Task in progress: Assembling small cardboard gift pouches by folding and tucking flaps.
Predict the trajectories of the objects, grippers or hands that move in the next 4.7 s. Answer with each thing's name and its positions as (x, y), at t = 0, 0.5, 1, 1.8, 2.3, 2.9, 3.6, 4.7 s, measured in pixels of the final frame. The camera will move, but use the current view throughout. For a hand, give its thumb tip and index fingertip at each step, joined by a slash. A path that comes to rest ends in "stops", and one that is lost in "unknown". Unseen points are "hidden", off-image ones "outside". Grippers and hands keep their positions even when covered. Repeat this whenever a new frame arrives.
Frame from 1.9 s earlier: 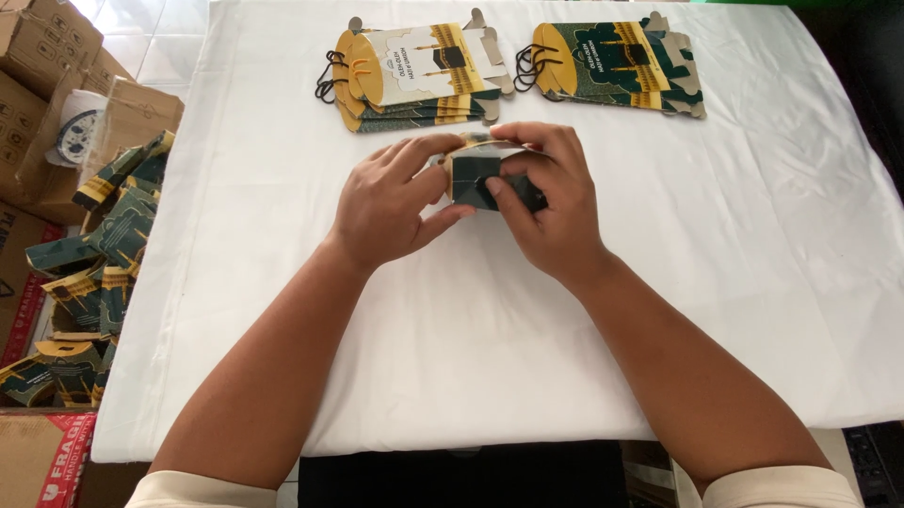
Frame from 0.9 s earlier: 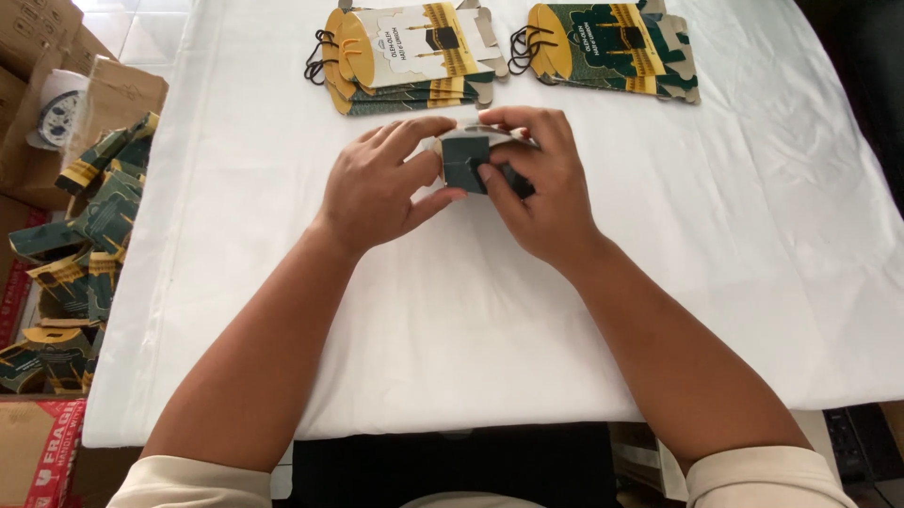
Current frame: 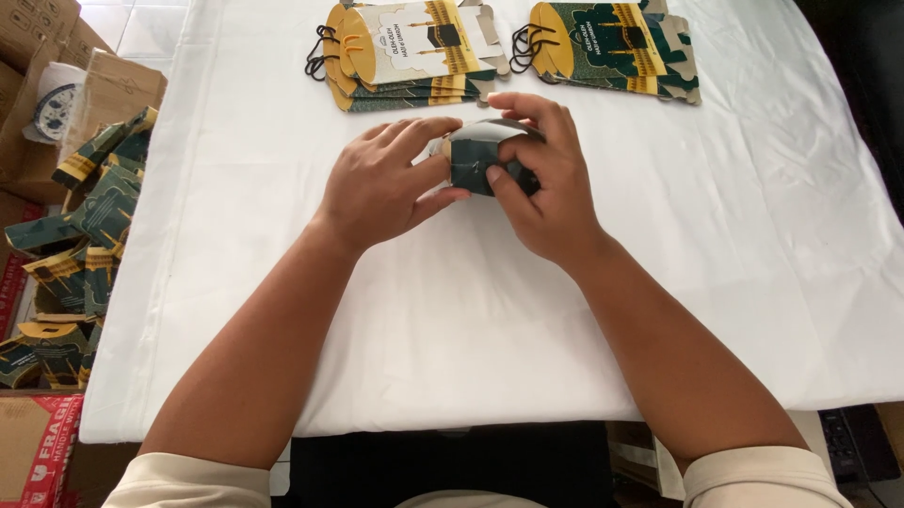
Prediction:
green and yellow cardboard gift pouch: (489, 159) (487, 159) (492, 157) (490, 155) (485, 145) (476, 156) (466, 157) (460, 162)
left hand: (469, 188)/(439, 174) (469, 193)/(456, 156) (470, 192)/(441, 173) (486, 197)/(490, 139) (459, 172)/(465, 133) (473, 179)/(472, 147) (477, 189)/(473, 167) (465, 174)/(460, 168)
right hand: (487, 161)/(503, 176) (487, 170)/(497, 181) (483, 175)/(504, 178) (485, 175)/(489, 189) (562, 151)/(495, 136) (548, 165)/(497, 156) (490, 167)/(494, 170) (473, 192)/(471, 145)

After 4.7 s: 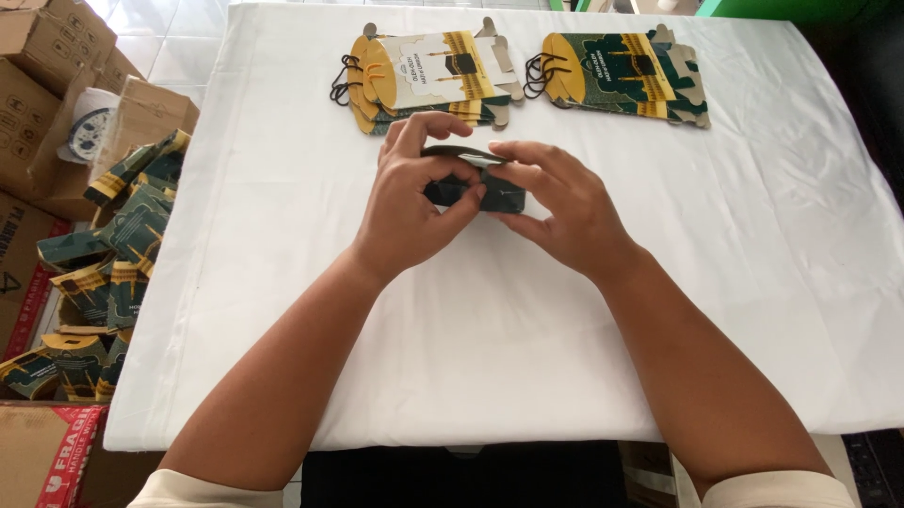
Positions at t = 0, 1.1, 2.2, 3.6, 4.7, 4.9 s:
green and yellow cardboard gift pouch: (477, 181) (490, 154) (485, 195) (490, 163) (491, 180) (492, 174)
left hand: (481, 192)/(477, 187) (453, 166)/(427, 111) (502, 227)/(474, 187) (505, 205)/(469, 157) (464, 222)/(465, 156) (496, 203)/(466, 149)
right hand: (489, 210)/(488, 165) (496, 197)/(518, 156) (495, 207)/(500, 162) (463, 243)/(527, 122) (505, 206)/(517, 158) (506, 198)/(515, 144)

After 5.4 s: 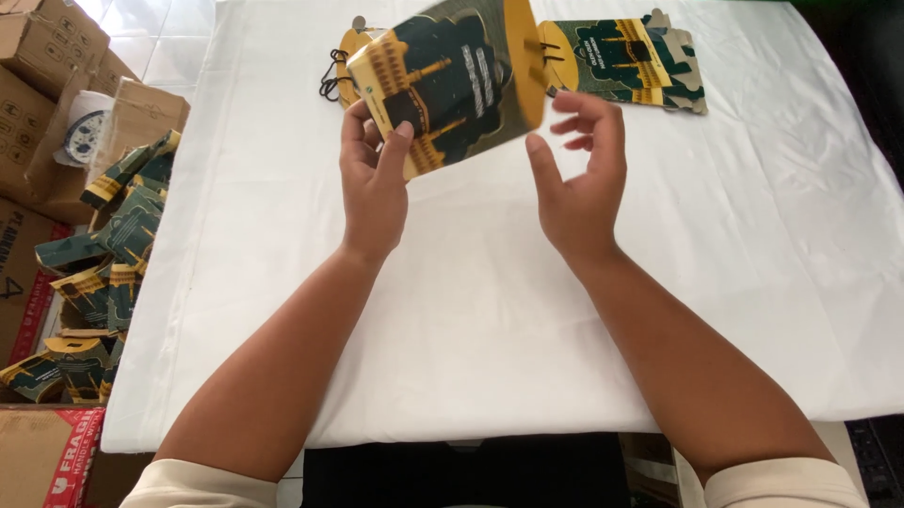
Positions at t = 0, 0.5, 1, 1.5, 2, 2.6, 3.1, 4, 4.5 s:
green and yellow cardboard gift pouch: (449, 85) (519, 117) (483, 144) (479, 144) (498, 171) (500, 163) (496, 161) (491, 167) (488, 164)
left hand: (403, 125)/(389, 103) (501, 214)/(459, 132) (465, 180)/(434, 125) (465, 178)/(426, 117) (490, 227)/(466, 143) (486, 220)/(460, 134) (488, 219)/(455, 132) (457, 171)/(456, 142) (450, 165)/(455, 150)
right hand: (534, 136)/(558, 103) (508, 153)/(567, 90) (472, 190)/(520, 120) (508, 165)/(584, 73) (559, 164)/(532, 200) (654, 111)/(648, 104) (566, 151)/(552, 105) (524, 155)/(523, 124) (522, 160)/(530, 130)

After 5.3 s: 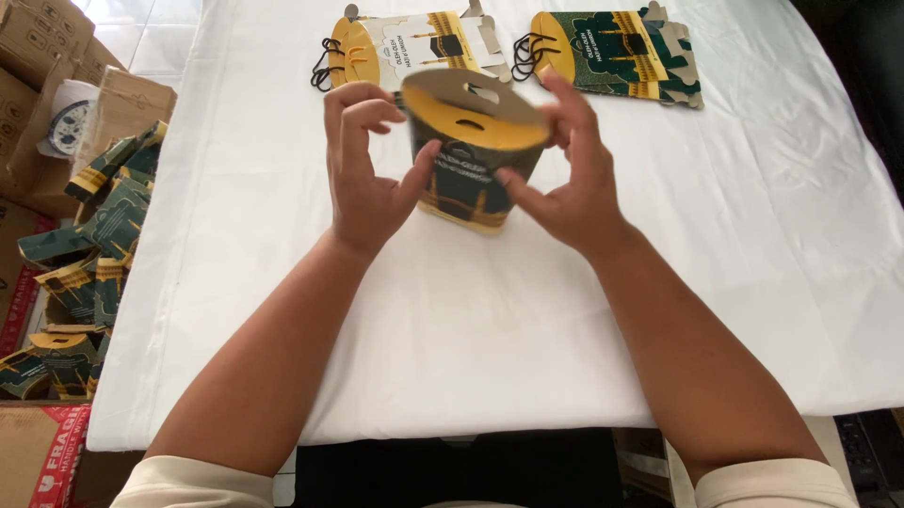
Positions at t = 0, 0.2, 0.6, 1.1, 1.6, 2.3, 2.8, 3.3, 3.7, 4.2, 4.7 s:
green and yellow cardboard gift pouch: (470, 152) (476, 152) (482, 173) (505, 148) (469, 143) (474, 163) (494, 157) (30, 128) outside hidden hidden
left hand: (433, 137)/(400, 119) (471, 169)/(441, 136) (496, 202)/(475, 142) (490, 202)/(484, 189) (420, 164)/(421, 158) (415, 144)/(459, 131) (451, 189)/(442, 133) outside outside (285, 69)/(270, 59) (457, 174)/(448, 159)
right hand: (503, 167)/(551, 79) (483, 181)/(501, 121) (497, 172)/(479, 157) (558, 143)/(548, 100) (530, 165)/(514, 135) (526, 146)/(481, 144) (579, 118)/(559, 122) (477, 187)/(448, 153) (463, 196)/(438, 172) (474, 180)/(454, 173) (574, 95)/(590, 58)

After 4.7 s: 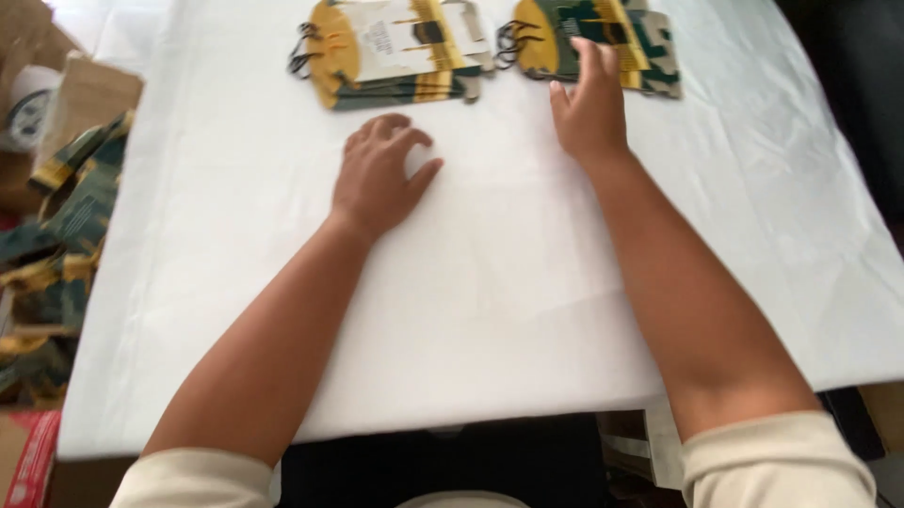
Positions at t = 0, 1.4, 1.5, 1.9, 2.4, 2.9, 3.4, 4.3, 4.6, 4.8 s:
green and yellow cardboard gift pouch: (593, 37) (418, 71) (402, 75) (448, 135) (458, 118) (470, 118) (468, 123) (445, 148) (433, 145) (427, 142)
left hand: (439, 161)/(429, 145) (380, 97)/(342, 41) (381, 89)/(365, 84) (436, 169)/(394, 153) (475, 174)/(400, 88) (453, 130)/(423, 79) (477, 198)/(437, 97) (390, 149)/(405, 138) (366, 131)/(384, 129) (362, 107)/(391, 85)
right hand: (555, 80)/(571, 42) (474, 123)/(485, 118) (454, 151)/(462, 135) (471, 140)/(493, 111) (478, 134)/(494, 133) (461, 164)/(495, 134) (474, 142)/(485, 104) (471, 151)/(464, 139) (502, 148)/(471, 130) (485, 170)/(463, 143)

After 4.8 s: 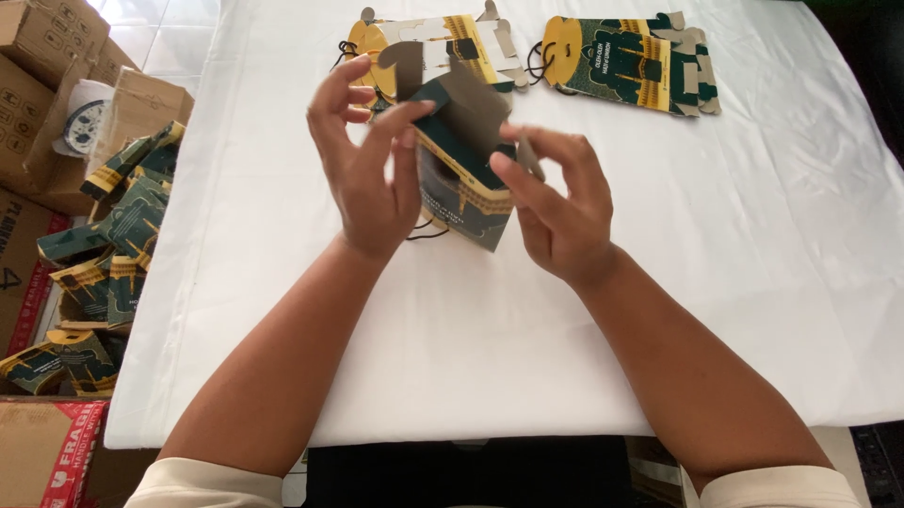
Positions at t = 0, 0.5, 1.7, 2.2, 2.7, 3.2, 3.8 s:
green and yellow cardboard gift pouch: (458, 158) (482, 146) (491, 142) (503, 132) (470, 148) stops
left hand: (399, 125)/(427, 104) (481, 206)/(471, 146) (451, 202)/(445, 160) (451, 167)/(463, 122) (489, 218)/(499, 182) (485, 205)/(469, 170) (492, 212)/(458, 179)
right hand: (516, 187)/(497, 162) (499, 207)/(540, 147) (475, 227)/(502, 164) (541, 130)/(537, 114) (505, 185)/(499, 170) (493, 180)/(492, 176) (508, 196)/(466, 180)

